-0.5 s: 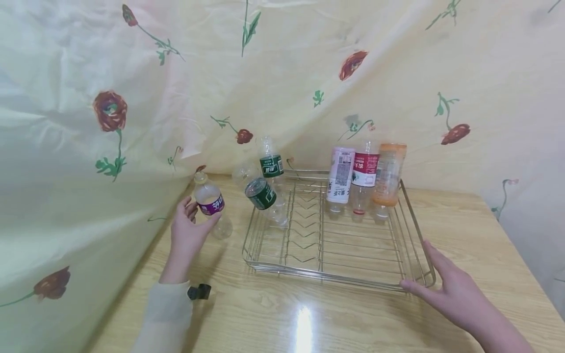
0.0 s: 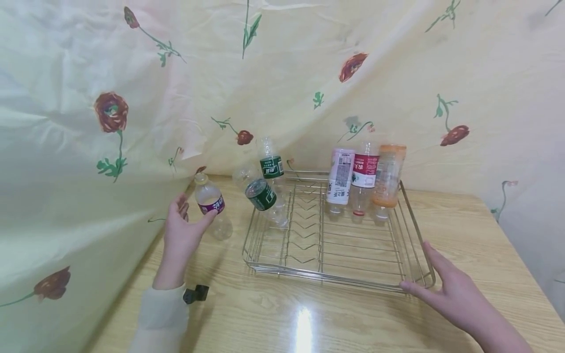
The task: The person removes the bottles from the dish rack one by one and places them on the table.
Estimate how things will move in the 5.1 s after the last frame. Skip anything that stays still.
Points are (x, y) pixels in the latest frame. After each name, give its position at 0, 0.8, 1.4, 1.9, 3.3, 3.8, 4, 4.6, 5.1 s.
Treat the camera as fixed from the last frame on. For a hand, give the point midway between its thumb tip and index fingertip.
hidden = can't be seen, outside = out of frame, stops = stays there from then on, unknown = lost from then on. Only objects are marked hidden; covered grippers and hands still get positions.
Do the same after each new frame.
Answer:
left hand: (206, 201) (211, 196) (225, 196) (244, 199) (257, 201) (258, 200) (260, 198) (266, 197) (268, 195)

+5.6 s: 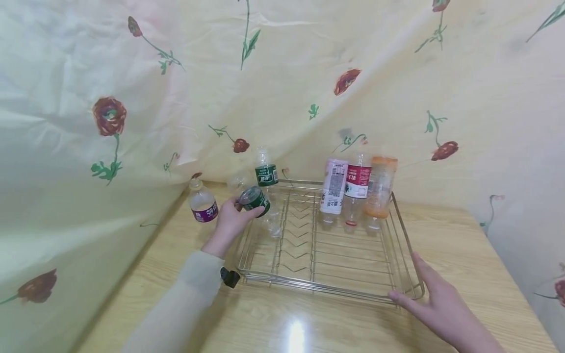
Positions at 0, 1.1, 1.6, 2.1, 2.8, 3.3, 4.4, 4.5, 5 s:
large clear plastic bottle with dark green label: (254, 202) (255, 195) (256, 197) (256, 200) (264, 204) (266, 205) (278, 214) (280, 214) (286, 219)
left hand: (262, 202) (266, 196) (269, 200) (267, 204) (275, 208) (278, 210) (288, 215) (290, 216) (296, 220)

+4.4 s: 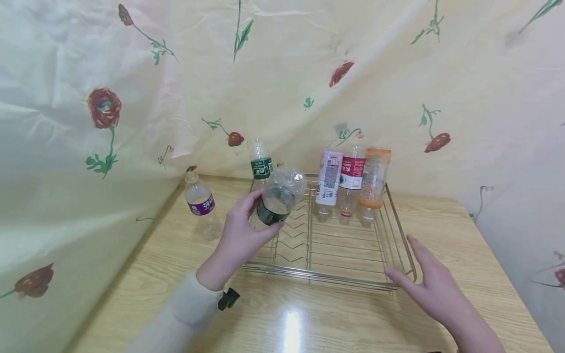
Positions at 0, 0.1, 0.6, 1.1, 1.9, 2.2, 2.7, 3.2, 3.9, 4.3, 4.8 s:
large clear plastic bottle with dark green label: (275, 206) (277, 206) (283, 211) (288, 214) (293, 220) (294, 223) (295, 227) (299, 231) (313, 236) stops
left hand: (285, 207) (286, 208) (293, 212) (295, 215) (301, 222) (302, 224) (304, 228) (308, 230) (320, 233) stops
right hand: (409, 250) (409, 249) (404, 245) (398, 241) (386, 237) (380, 237) (370, 237) (352, 236) (338, 240) stops

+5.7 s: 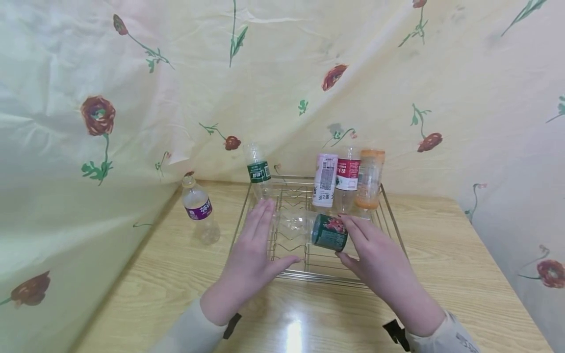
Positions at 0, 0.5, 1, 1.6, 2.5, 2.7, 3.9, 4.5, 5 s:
large clear plastic bottle with dark green label: (324, 230) (333, 229) (343, 228) (350, 225) (365, 223) (369, 222) (401, 218) (420, 220) (433, 225)
left hand: (296, 232) (284, 231) (273, 234) (265, 237) unknown
right hand: (349, 235) (358, 236) (367, 236) (374, 234) (387, 232) (390, 232) (418, 231) (430, 231) (435, 235)

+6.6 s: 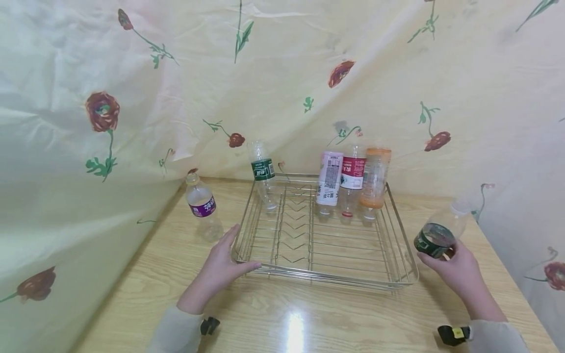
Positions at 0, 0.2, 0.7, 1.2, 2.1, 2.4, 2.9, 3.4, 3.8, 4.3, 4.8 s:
large clear plastic bottle with dark green label: (437, 238) (436, 239) (435, 240) (425, 233) stops
right hand: (435, 242) (436, 243) (438, 245) (460, 245) (504, 226) (481, 216) (440, 209) (413, 206) (396, 203) (367, 196) (351, 187)

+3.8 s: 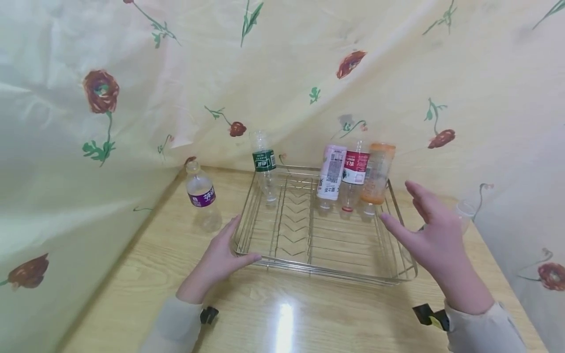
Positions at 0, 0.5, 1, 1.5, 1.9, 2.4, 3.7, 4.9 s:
right hand: (402, 201) (374, 193) (358, 184) (333, 179) (322, 175) (305, 175) (286, 174) (279, 174)

